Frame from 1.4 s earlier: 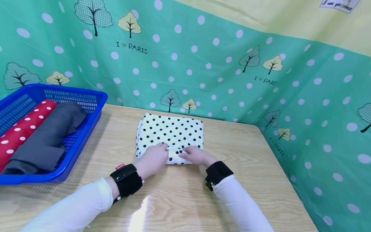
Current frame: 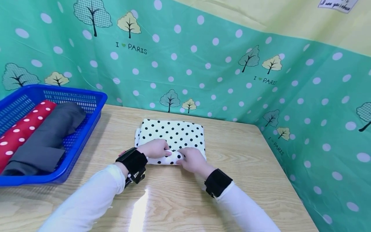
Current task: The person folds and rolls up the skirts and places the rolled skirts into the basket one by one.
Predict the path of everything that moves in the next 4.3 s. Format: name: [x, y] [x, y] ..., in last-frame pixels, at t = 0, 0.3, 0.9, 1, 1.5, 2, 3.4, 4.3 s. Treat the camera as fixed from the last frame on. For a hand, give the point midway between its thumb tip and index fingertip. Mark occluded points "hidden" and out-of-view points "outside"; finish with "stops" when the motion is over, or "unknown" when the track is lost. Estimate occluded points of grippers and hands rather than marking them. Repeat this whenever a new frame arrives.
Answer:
white polka-dot skirt: [171, 142] [170, 144] [169, 145] [169, 145] [170, 144] [171, 148] [172, 152] [169, 154]
left hand: [164, 155] [165, 158] [161, 164] [161, 163] [165, 156] [166, 159] [166, 156] [166, 155]

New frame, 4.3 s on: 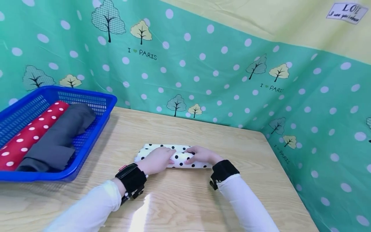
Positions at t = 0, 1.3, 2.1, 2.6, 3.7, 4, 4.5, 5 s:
white polka-dot skirt: [175, 157] [177, 163] [178, 161] [180, 161] [180, 163] [181, 159] [180, 163] [170, 145]
left hand: [172, 158] [169, 166] [172, 163] [172, 164] [175, 167] [181, 162] [185, 166] [173, 143]
right hand: [181, 158] [183, 163] [184, 166] [187, 167] [185, 165] [186, 154] [186, 149] [185, 126]

